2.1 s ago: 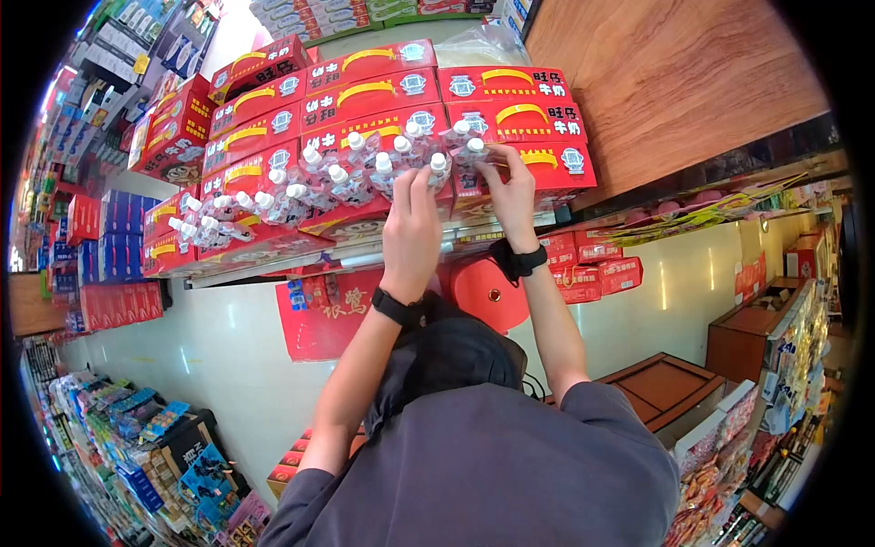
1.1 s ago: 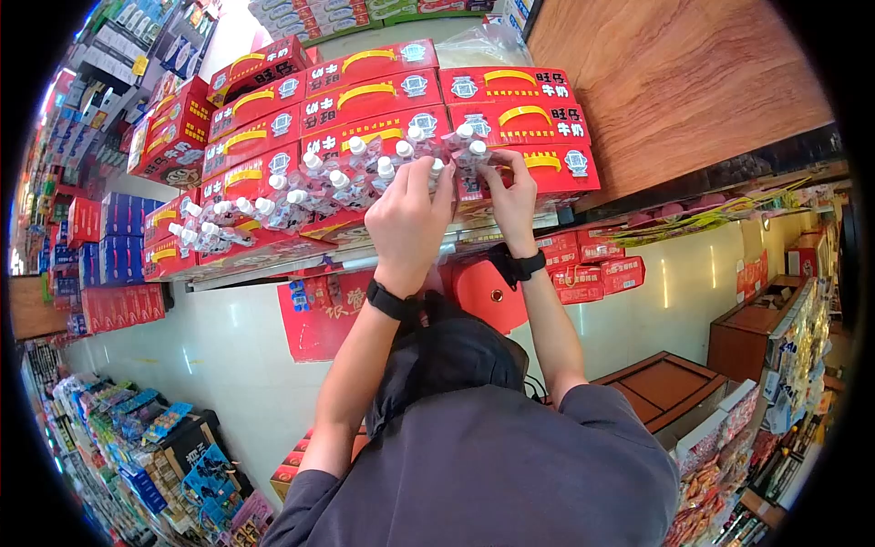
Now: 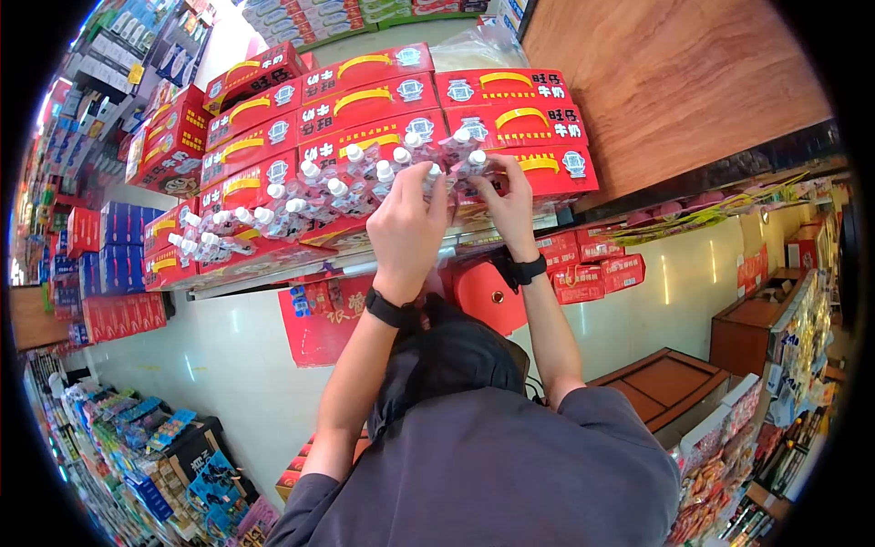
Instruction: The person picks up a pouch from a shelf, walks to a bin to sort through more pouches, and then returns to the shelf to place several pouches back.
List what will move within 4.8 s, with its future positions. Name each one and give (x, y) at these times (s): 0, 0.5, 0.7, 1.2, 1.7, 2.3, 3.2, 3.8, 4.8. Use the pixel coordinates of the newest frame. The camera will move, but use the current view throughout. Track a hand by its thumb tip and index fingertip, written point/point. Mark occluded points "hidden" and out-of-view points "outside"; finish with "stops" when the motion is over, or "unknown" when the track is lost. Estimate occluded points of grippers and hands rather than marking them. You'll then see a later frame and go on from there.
left hand: (442, 179)/(428, 165) (439, 179)/(426, 164) (439, 180)/(426, 163) (442, 175)/(430, 159) (435, 184)/(418, 165) (355, 362)/(348, 359) (360, 418)/(360, 421) (394, 397)/(388, 398) (508, 398)/(499, 386)
right hand: (479, 174)/(485, 162) (460, 174)/(469, 159) (461, 176)/(471, 160) (478, 179)/(487, 165) (513, 225)/(520, 219) (474, 292)/(478, 285) (491, 441)/(496, 441) (522, 429)/(521, 427) (544, 459)/(539, 456)

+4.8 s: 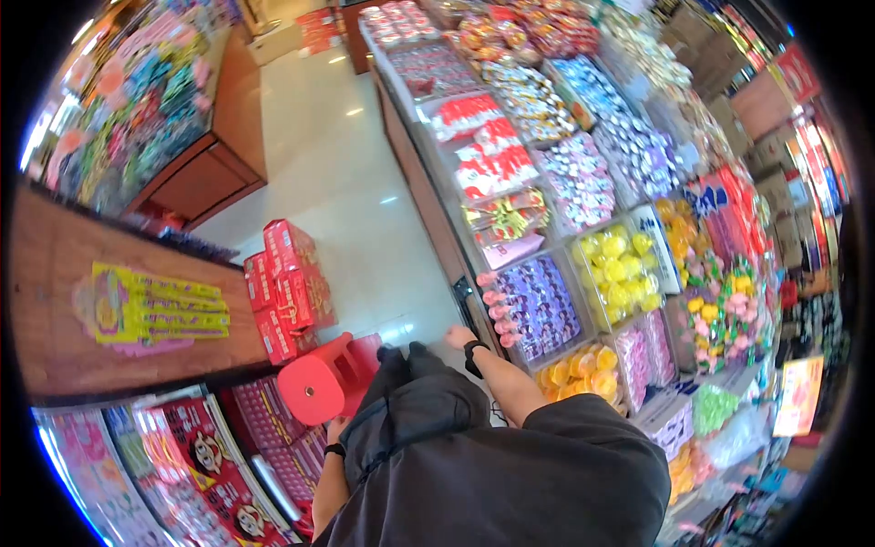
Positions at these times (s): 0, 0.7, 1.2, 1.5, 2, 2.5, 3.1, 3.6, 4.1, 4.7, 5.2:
left hand: (350, 415)/(347, 418) (320, 321)/(317, 325) (307, 295)/(305, 304) (307, 292)/(304, 301) (319, 256)/(317, 261) (360, 224)/(354, 228) (478, 180)/(467, 185) (554, 160)/(550, 160) (569, 171)/(578, 166) stops
right hand: (443, 335)/(446, 337) (455, 360)/(459, 363) (423, 283)/(428, 286) (445, 318)/(446, 324) (440, 306)/(439, 313) (456, 310)/(453, 313) (447, 337)/(441, 340) (489, 243)/(481, 249) (563, 167)/(565, 172) (564, 176)/(573, 178) (568, 172)/(578, 176)

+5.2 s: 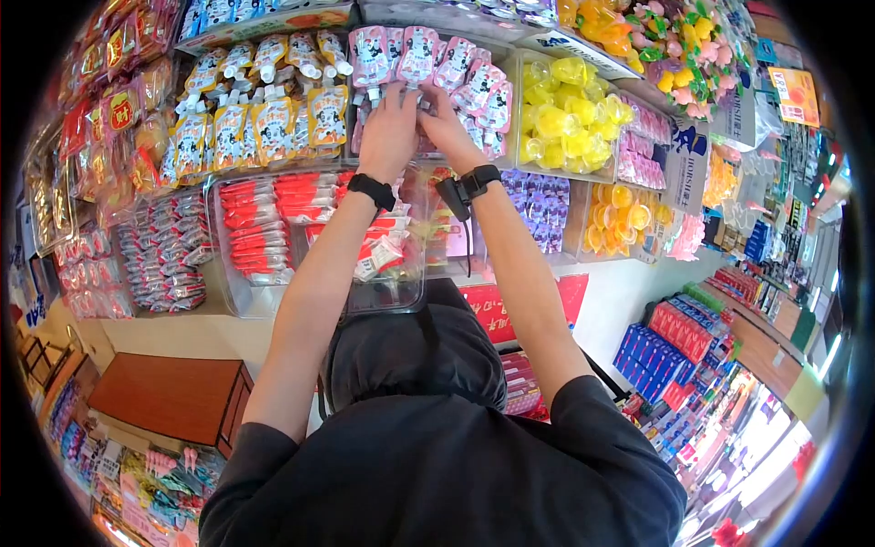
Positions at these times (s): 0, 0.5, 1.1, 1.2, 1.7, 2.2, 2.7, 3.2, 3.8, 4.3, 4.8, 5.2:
pink spouted pouch with cartoon cow: hidden (417, 63) (425, 76) (426, 76) (437, 129) (464, 183) (441, 299) (410, 311) (452, 327) (455, 338) (472, 342) (484, 349)
pink spouted pouch with cartoon cow: hidden hidden hidden hidden (447, 134) (474, 187) (451, 297) (426, 298) (469, 327) (476, 339) (498, 338) (505, 339)
left hand: (409, 122)/(414, 93) (408, 119)/(416, 95) (419, 130)/(428, 105) (417, 129)/(426, 102) (430, 163)/(436, 146) (394, 209)/(396, 196) (442, 304)/(438, 255) (428, 330)/(397, 298) (462, 353)/(442, 309) (476, 360)/(457, 323) (490, 354)/(480, 333) (500, 363)/(492, 339)
right hand: (414, 112)/(421, 86) (416, 112)/(417, 94) (421, 115)/(437, 106) (423, 118)/(437, 112) (446, 158)/(461, 146) (482, 201)/(492, 185) (480, 321)/(480, 299) (427, 340)/(449, 274) (477, 351)/(488, 316) (483, 349)/(483, 297) (503, 340)/(504, 302) (509, 340)/(515, 310)

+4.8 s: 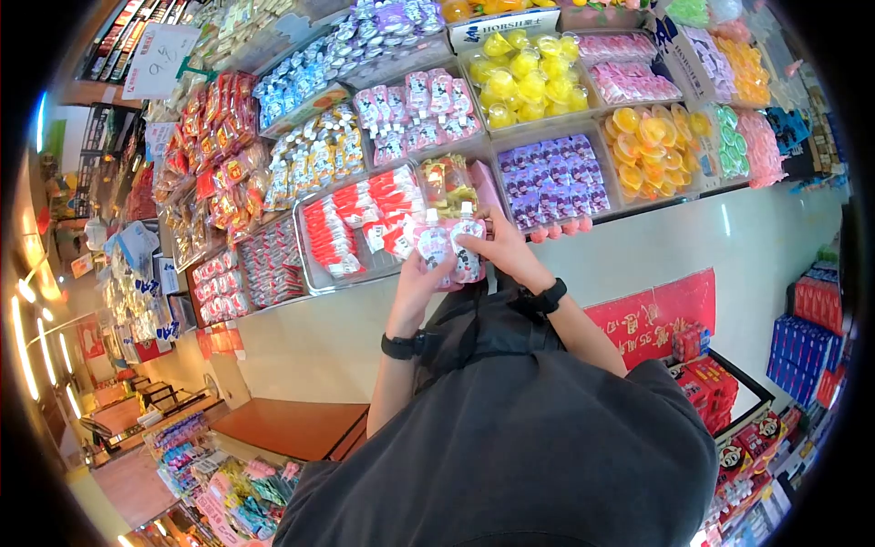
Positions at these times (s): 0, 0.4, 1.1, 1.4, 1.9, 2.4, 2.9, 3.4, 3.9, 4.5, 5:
pink spouted pouch with cartoon cow: (433, 248) (435, 245) (411, 263) (410, 263) (419, 251) (459, 252) (582, 283) (663, 332) (687, 372) (742, 354) (763, 329)
pink spouted pouch with cartoon cow: (468, 248) (474, 247) (443, 276) (437, 280) (449, 276) (497, 281) (606, 322) (669, 371) (685, 403) (731, 381) (755, 358)
left hand: (453, 257)/(449, 245) (455, 259)/(451, 242) (422, 279)/(423, 259) (419, 280)/(423, 259) (430, 274)/(434, 247) (466, 279)/(473, 248) (581, 315)/(596, 283) (655, 357)/(667, 332) (690, 371)/(692, 369) (746, 351)/(743, 354) (769, 320)/(765, 327)
right hand: (458, 239)/(469, 217) (468, 240)/(479, 219) (424, 294)/(461, 250) (420, 298)/(464, 258) (428, 293)/(476, 250) (473, 300)/(527, 256) (583, 337)/(634, 307) (656, 381)/(687, 363) (677, 408)/(698, 399) (727, 380)/(740, 384) (753, 354)/(758, 364)

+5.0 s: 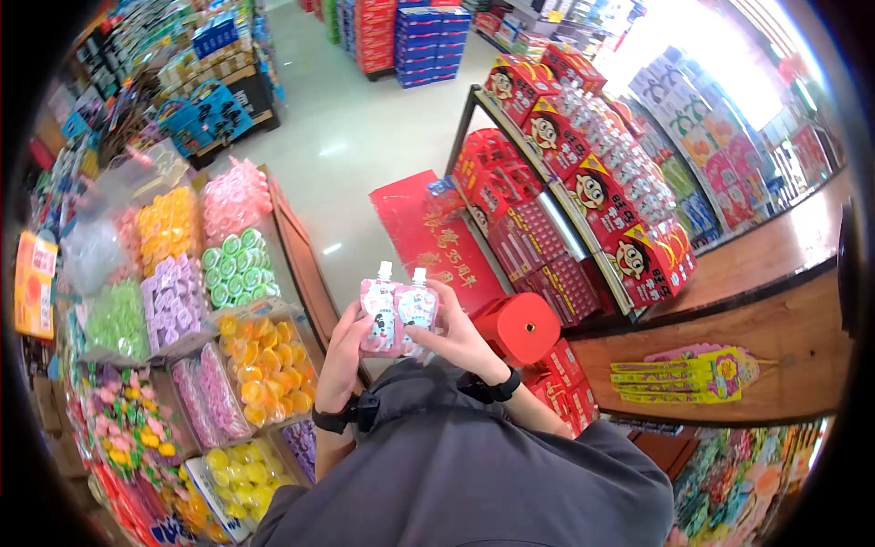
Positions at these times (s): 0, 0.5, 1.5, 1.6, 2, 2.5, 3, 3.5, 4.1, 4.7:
pink spouted pouch with cartoon cow: (380, 312) (391, 292) (441, 208) (451, 205) (484, 199) (526, 195) (553, 181) (557, 159) (579, 133) (591, 128)
pink spouted pouch with cartoon cow: (416, 309) (430, 287) (492, 190) (502, 187) (542, 184) (581, 191) (597, 180) (599, 153) (603, 142) (610, 148)
left hand: (367, 318)/(379, 297) (379, 276)/(394, 268) (456, 180)/(464, 182) (468, 177)/(473, 180) (515, 178)/(511, 177) (558, 182)/(553, 178) (581, 163)/(580, 164) (586, 141)/(583, 142) (596, 116)/(600, 113) (604, 112)/(610, 112)
right hand: (411, 331)/(424, 282) (418, 304)/(441, 269) (481, 201)/(499, 181) (492, 197)/(508, 180) (533, 193)/(544, 180) (571, 196)/(581, 187) (588, 183)/(600, 180) (589, 157)/(603, 156) (593, 144)/(609, 151) (601, 147)/(614, 158)

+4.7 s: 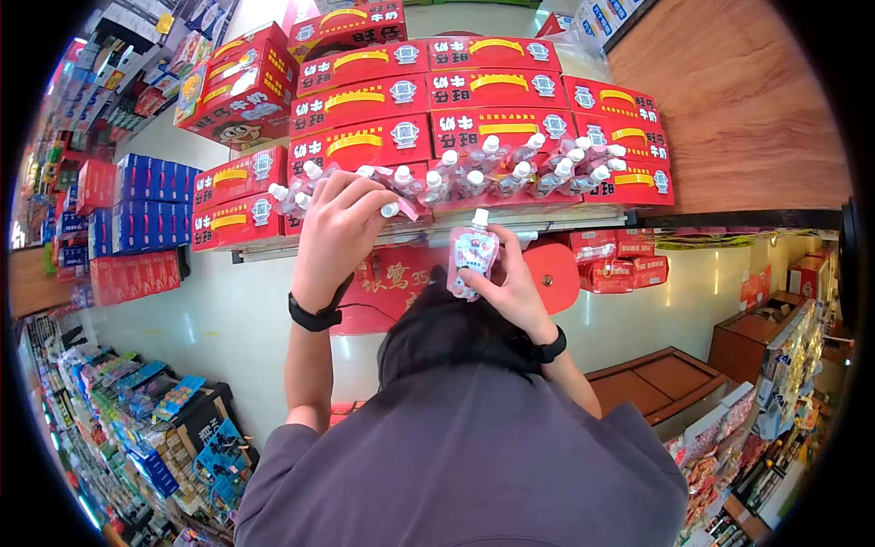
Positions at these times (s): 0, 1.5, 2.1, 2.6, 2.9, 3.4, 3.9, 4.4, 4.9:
pink spouted pouch with cartoon cow: (387, 205) (367, 199) stops
pink spouted pouch with cartoon cow: (473, 253) (610, 218) (615, 182) stops
left hand: (382, 211)/(389, 202) (374, 211)/(373, 204) (387, 217)/(387, 209) (430, 209)/(430, 201) (467, 214)/(469, 205) (482, 254)/(481, 247) (395, 327)/(392, 321) (404, 351)/(405, 344) (454, 338)/(452, 331)
right hand: (464, 274)/(485, 225) (594, 222)/(617, 208) (605, 192)/(625, 170) (604, 196)/(624, 174) (608, 197)/(622, 177) (614, 235)/(624, 224) (523, 315)/(529, 300) (491, 368)/(497, 354) (514, 383)/(519, 371)

